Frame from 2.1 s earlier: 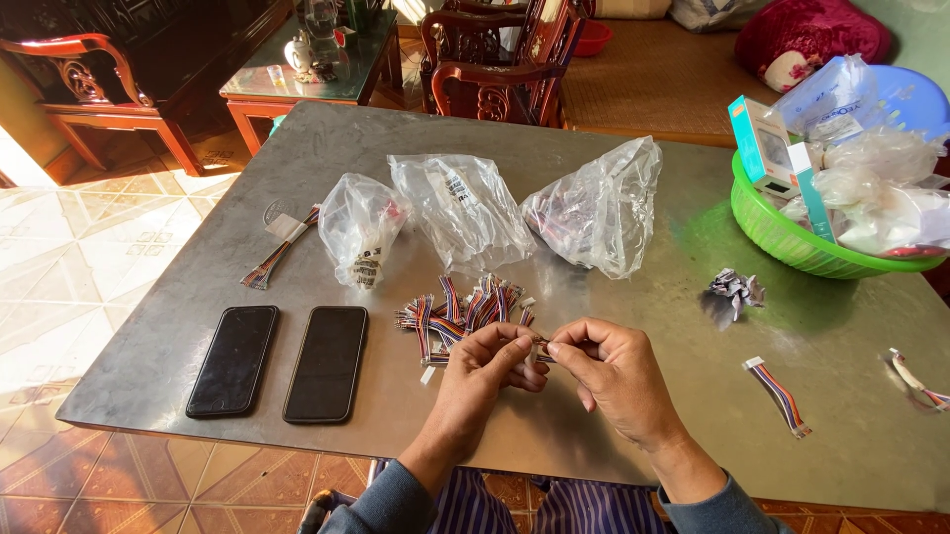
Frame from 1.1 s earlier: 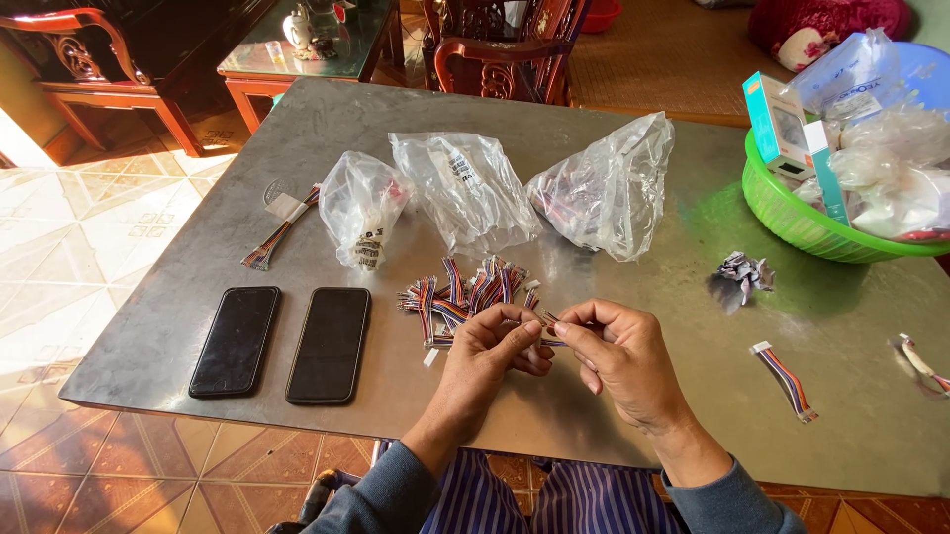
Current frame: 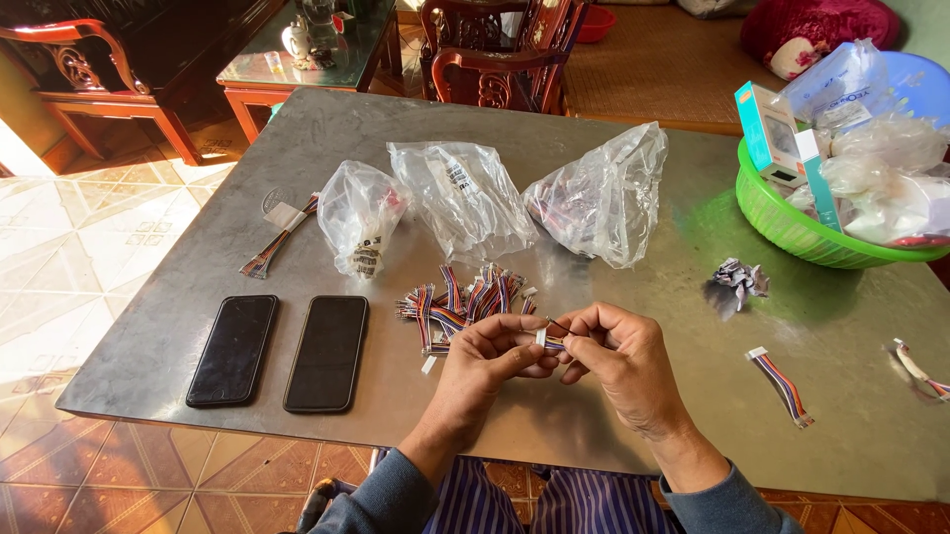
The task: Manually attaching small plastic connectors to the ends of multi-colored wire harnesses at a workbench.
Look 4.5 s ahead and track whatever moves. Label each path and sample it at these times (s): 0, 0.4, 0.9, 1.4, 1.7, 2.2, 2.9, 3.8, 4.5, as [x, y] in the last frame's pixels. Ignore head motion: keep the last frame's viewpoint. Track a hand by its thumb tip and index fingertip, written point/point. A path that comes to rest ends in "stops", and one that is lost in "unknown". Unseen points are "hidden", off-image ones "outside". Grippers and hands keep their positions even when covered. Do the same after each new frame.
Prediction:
right hand: [569, 339]/[568, 352] [568, 340]/[564, 351] [566, 339]/[562, 350] [565, 340]/[564, 349] [564, 337]/[561, 349] [564, 335]/[558, 345] [558, 333]/[553, 345] stops

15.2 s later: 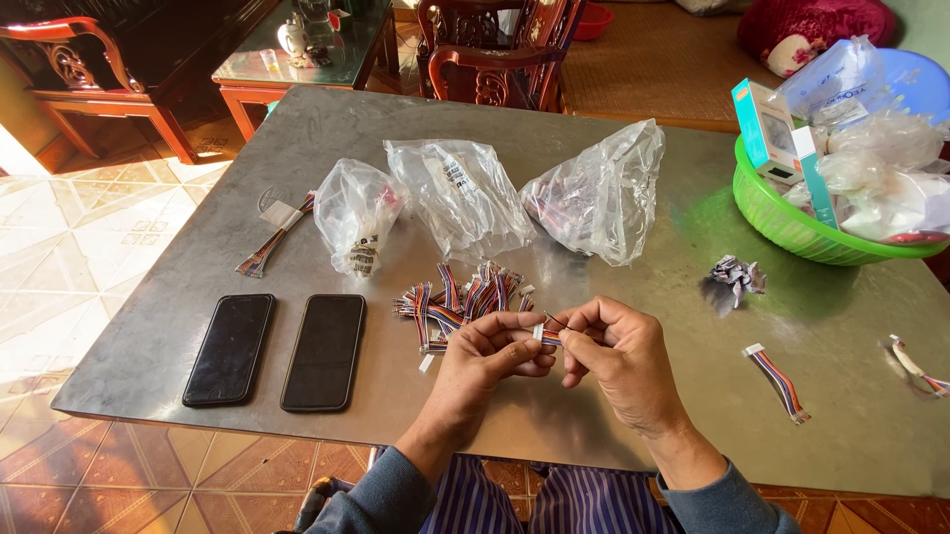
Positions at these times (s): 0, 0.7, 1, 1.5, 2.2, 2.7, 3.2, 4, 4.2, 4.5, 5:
right hand: [566, 337]/[566, 346] [565, 337]/[567, 347] [563, 335]/[563, 344] [558, 330]/[556, 342] [557, 330]/[557, 343] [555, 332]/[557, 341] [553, 331]/[555, 340] [551, 333]/[553, 341] [551, 335]/[552, 339] [549, 337]/[547, 344] [549, 338]/[545, 345]

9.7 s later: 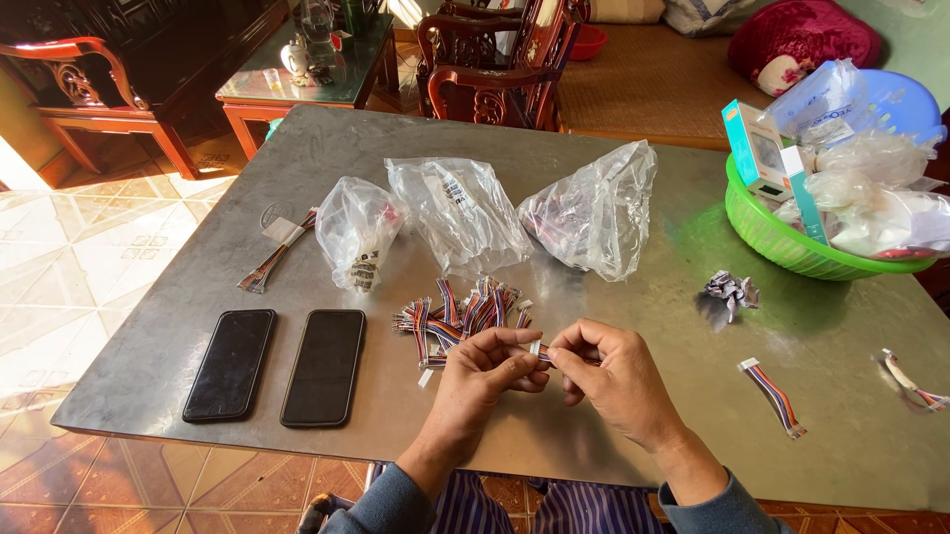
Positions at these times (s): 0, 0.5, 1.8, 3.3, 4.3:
multi-colored wire harness with white connector: [545, 355] [545, 353] [584, 341] [733, 388] [733, 388]
multi-colored wire harness: [522, 320] [522, 320] [522, 320] [537, 347] [547, 328]
left hand: [536, 357]/[540, 337] [531, 343]/[546, 346] [533, 343]/[539, 351] [508, 336]/[512, 346] [536, 360]/[527, 320]
right hand: [553, 352]/[551, 368] [550, 347]/[549, 363] [588, 350]/[585, 354] [552, 340]/[537, 326] [530, 354]/[535, 364]

